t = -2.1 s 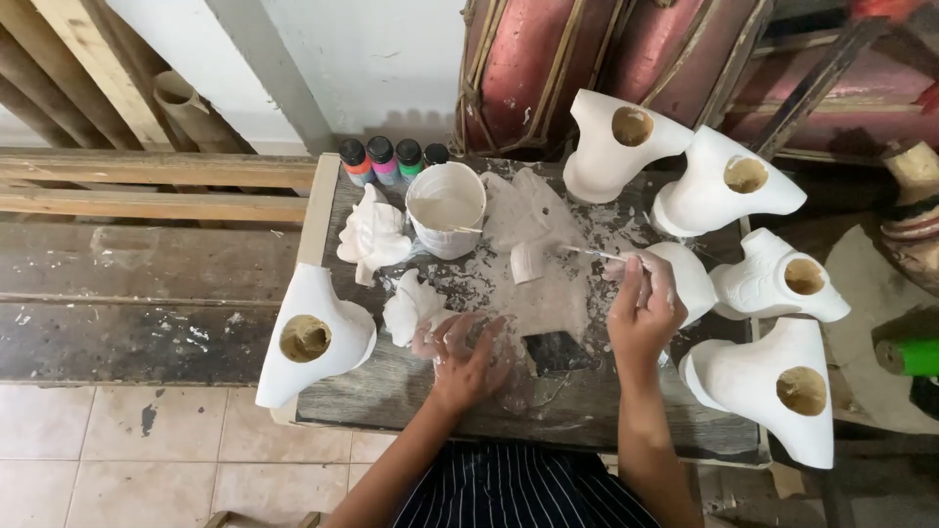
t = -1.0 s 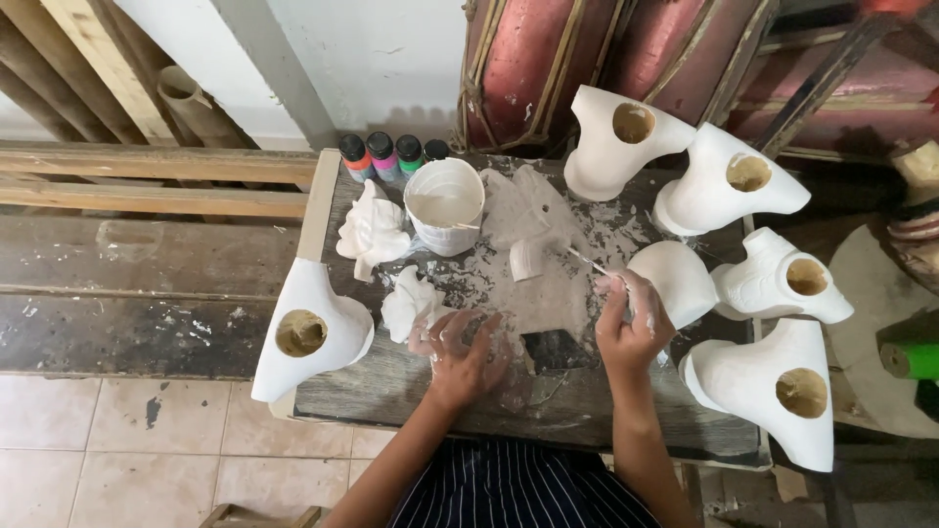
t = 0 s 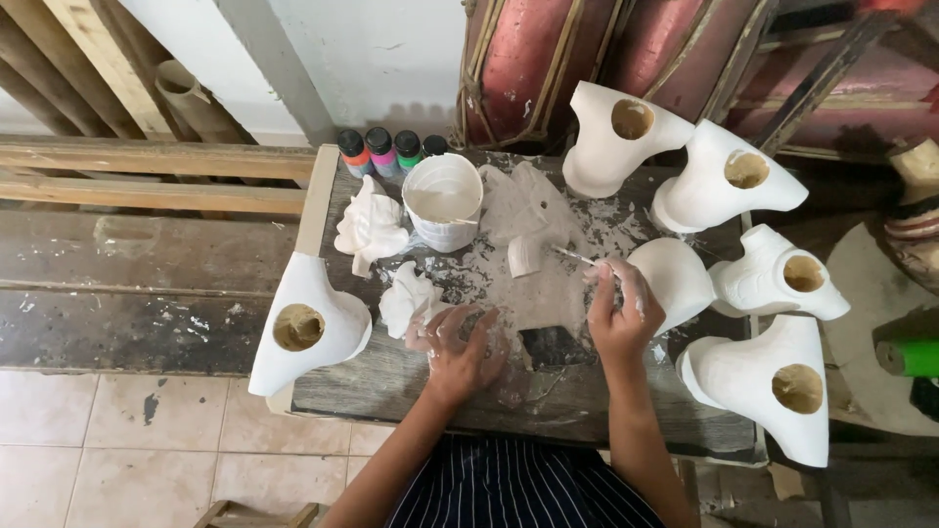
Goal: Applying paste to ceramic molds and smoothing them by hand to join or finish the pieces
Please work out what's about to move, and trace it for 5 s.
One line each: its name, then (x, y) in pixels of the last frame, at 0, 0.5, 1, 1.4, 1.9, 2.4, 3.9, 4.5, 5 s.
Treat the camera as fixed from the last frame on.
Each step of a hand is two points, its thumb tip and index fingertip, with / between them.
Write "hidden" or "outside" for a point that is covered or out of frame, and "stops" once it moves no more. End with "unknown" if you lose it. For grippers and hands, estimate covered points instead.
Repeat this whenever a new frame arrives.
thin paintbrush: (590, 261) (589, 260) (586, 276) (590, 263) (588, 263) (607, 254) (608, 259) (608, 283) (597, 291)
right hand: (606, 261)/(594, 264) (605, 260)/(593, 265) (602, 271)/(590, 275) (627, 265)/(609, 267) (628, 259)/(607, 264) (638, 254)/(617, 257) (632, 259)/(617, 262) (631, 290)/(613, 290) (616, 301)/(603, 300)

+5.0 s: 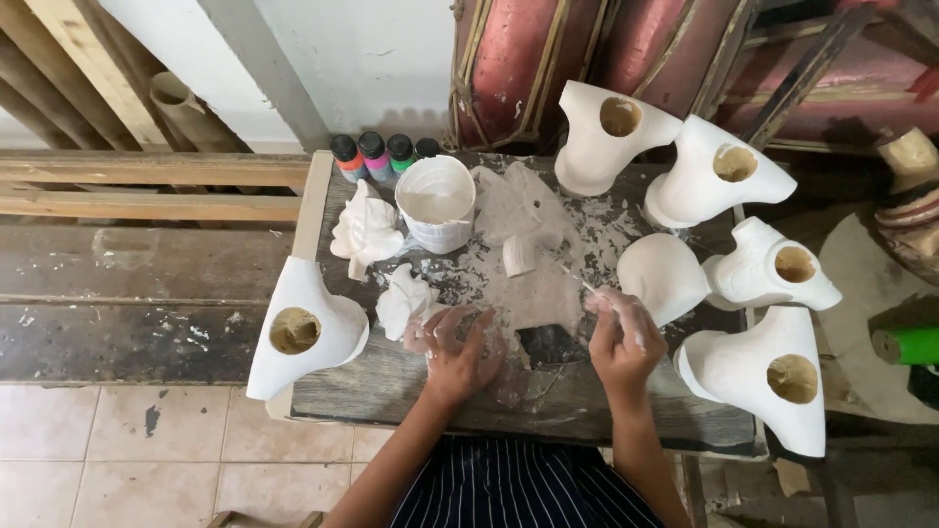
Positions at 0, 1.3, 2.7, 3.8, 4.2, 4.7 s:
thin paintbrush: (590, 287) (646, 254) (595, 303) stops
right hand: (608, 297)/(596, 296) (727, 269)/(702, 274) (605, 313)/(597, 306) (614, 314)/(603, 306) stops

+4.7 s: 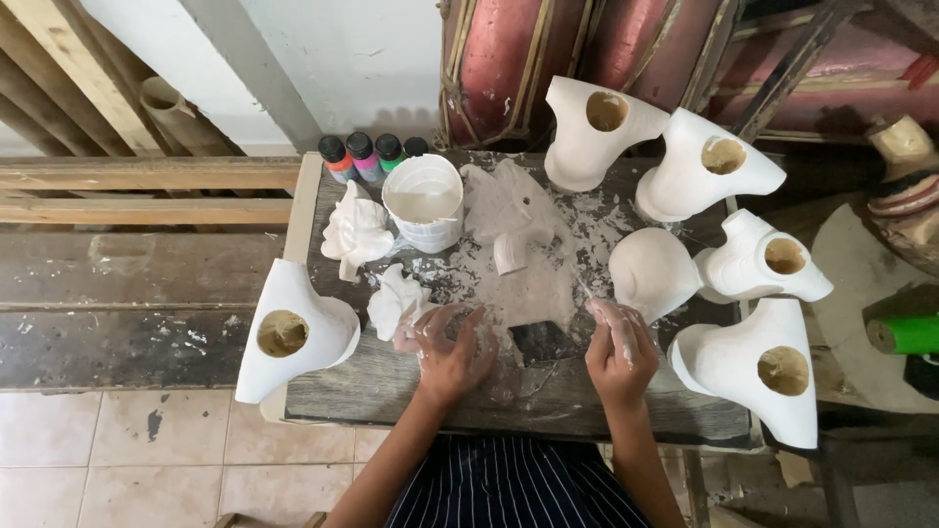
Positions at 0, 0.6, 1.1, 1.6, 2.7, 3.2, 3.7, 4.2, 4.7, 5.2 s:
thin paintbrush: (590, 295) (580, 283) (571, 246) (426, 169) stops
black sandpaper piece: (541, 342) (541, 342) (541, 342) (541, 342) (541, 342) (553, 345) (593, 344) (593, 340) (587, 351) (576, 342)
left hand: (494, 333)/(485, 314) (496, 332)/(489, 314) (491, 337)/(487, 311) (506, 335)/(497, 307) (514, 348)/(515, 326) (530, 392)/(529, 343) (528, 378)/(534, 351) (525, 382)/(529, 342) (519, 348)/(517, 335) (493, 338)/(494, 324)
right hand: (604, 310)/(594, 301) (579, 291)/(571, 286) (608, 272)/(596, 259) (544, 232)/(543, 202) (554, 333)/(574, 306) (550, 340)/(567, 318) (596, 352)/(615, 338) (596, 348)/(615, 323) (592, 346)/(576, 328) (573, 340)/(576, 322)

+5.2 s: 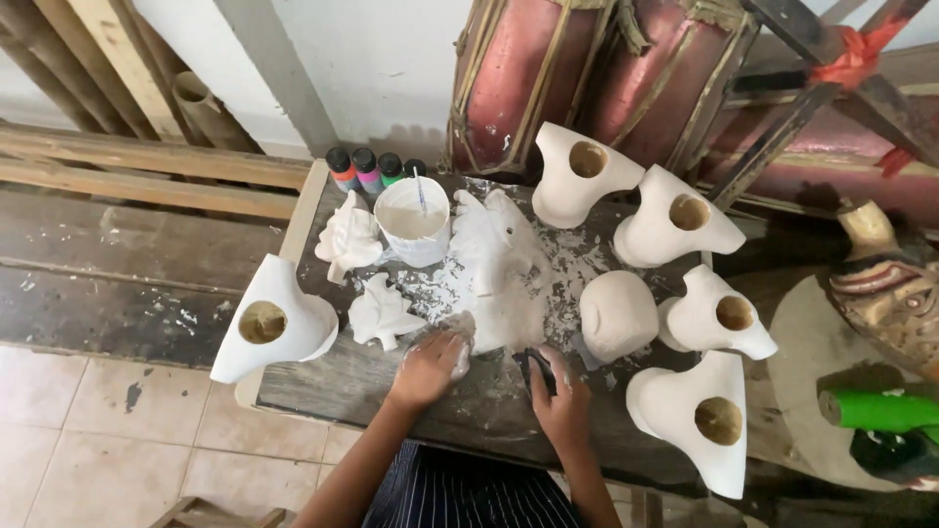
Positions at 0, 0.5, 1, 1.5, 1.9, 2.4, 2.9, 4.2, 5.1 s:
thin paintbrush: (420, 191) (420, 191) (420, 191) (420, 191) (420, 191) (420, 191) (420, 191) (541, 199) (535, 192)
left hand: (461, 354)/(464, 341) (477, 355)/(460, 336) (469, 352)/(463, 327) (444, 353)/(452, 336) (465, 356)/(457, 328) (451, 348)/(466, 327) (453, 350)/(454, 325) stops
right hand: (531, 366)/(537, 349) (540, 371)/(534, 366) (539, 370)/(539, 364) (539, 365)/(540, 352) (534, 365)/(537, 342) (523, 366)/(524, 343) (490, 278)/(491, 245) (576, 191)/(572, 191) (543, 178)/(538, 179)

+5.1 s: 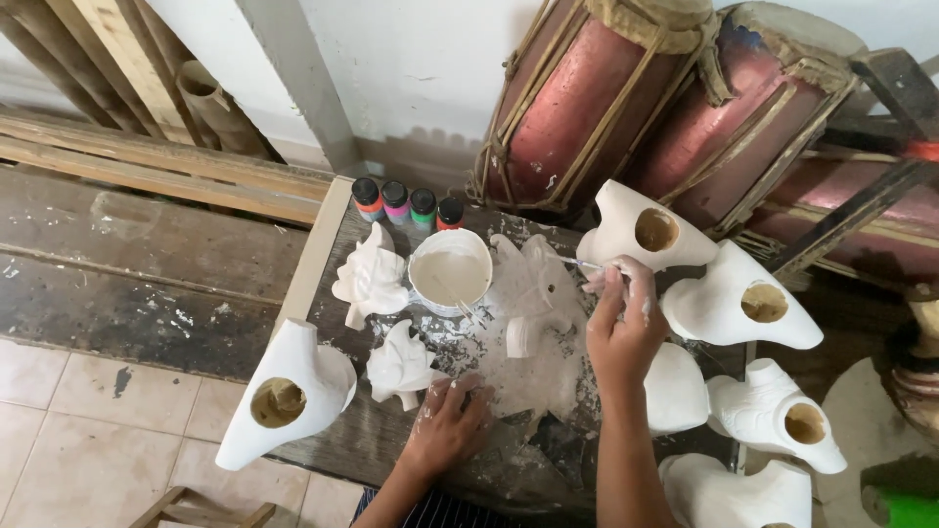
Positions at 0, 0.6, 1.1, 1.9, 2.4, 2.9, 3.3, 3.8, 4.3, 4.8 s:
left hand: (492, 417)/(488, 393) (515, 412)/(500, 375) (517, 376)/(535, 370) (514, 370)/(529, 368) (546, 366)/(518, 317) (550, 359)/(513, 321) (546, 360)/(514, 322) (542, 360)/(510, 320) stops
right hand: (618, 273)/(609, 269) (607, 263)/(600, 255) (605, 269)/(599, 263) (608, 268)/(601, 262) (615, 281)/(606, 278) (607, 275)/(599, 271) (609, 275)/(600, 270) (604, 270)/(596, 266) (598, 260)/(592, 257) (618, 278)/(607, 275)

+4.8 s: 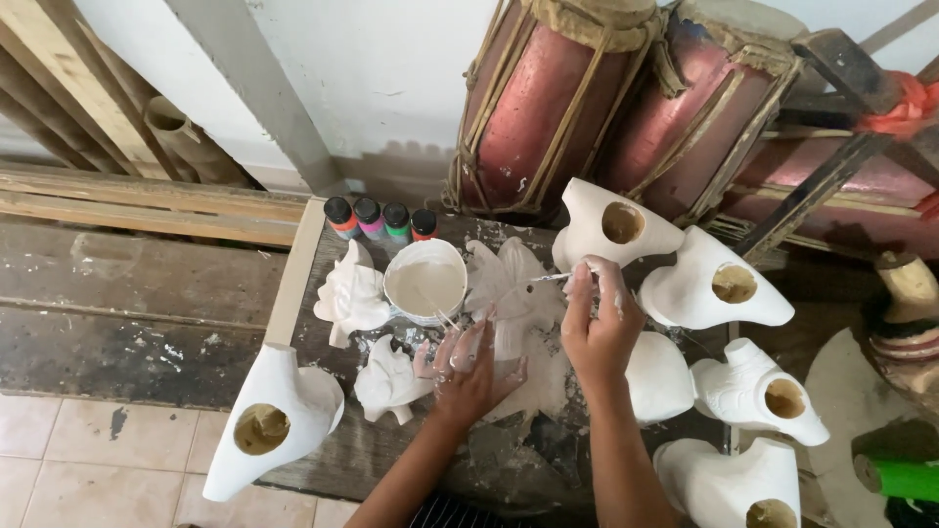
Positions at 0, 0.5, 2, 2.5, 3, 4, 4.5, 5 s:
thin paintbrush: (565, 274) (564, 270) (512, 245) (449, 266) (533, 235) (503, 238) (494, 235) (490, 233)
right hand: (585, 269)/(575, 267) (580, 266)/(568, 266) (519, 239)/(512, 244) (438, 267)/(439, 263) (577, 221)/(562, 231) (509, 226)/(505, 231) (497, 225)/(493, 229) (496, 223)/(491, 230)

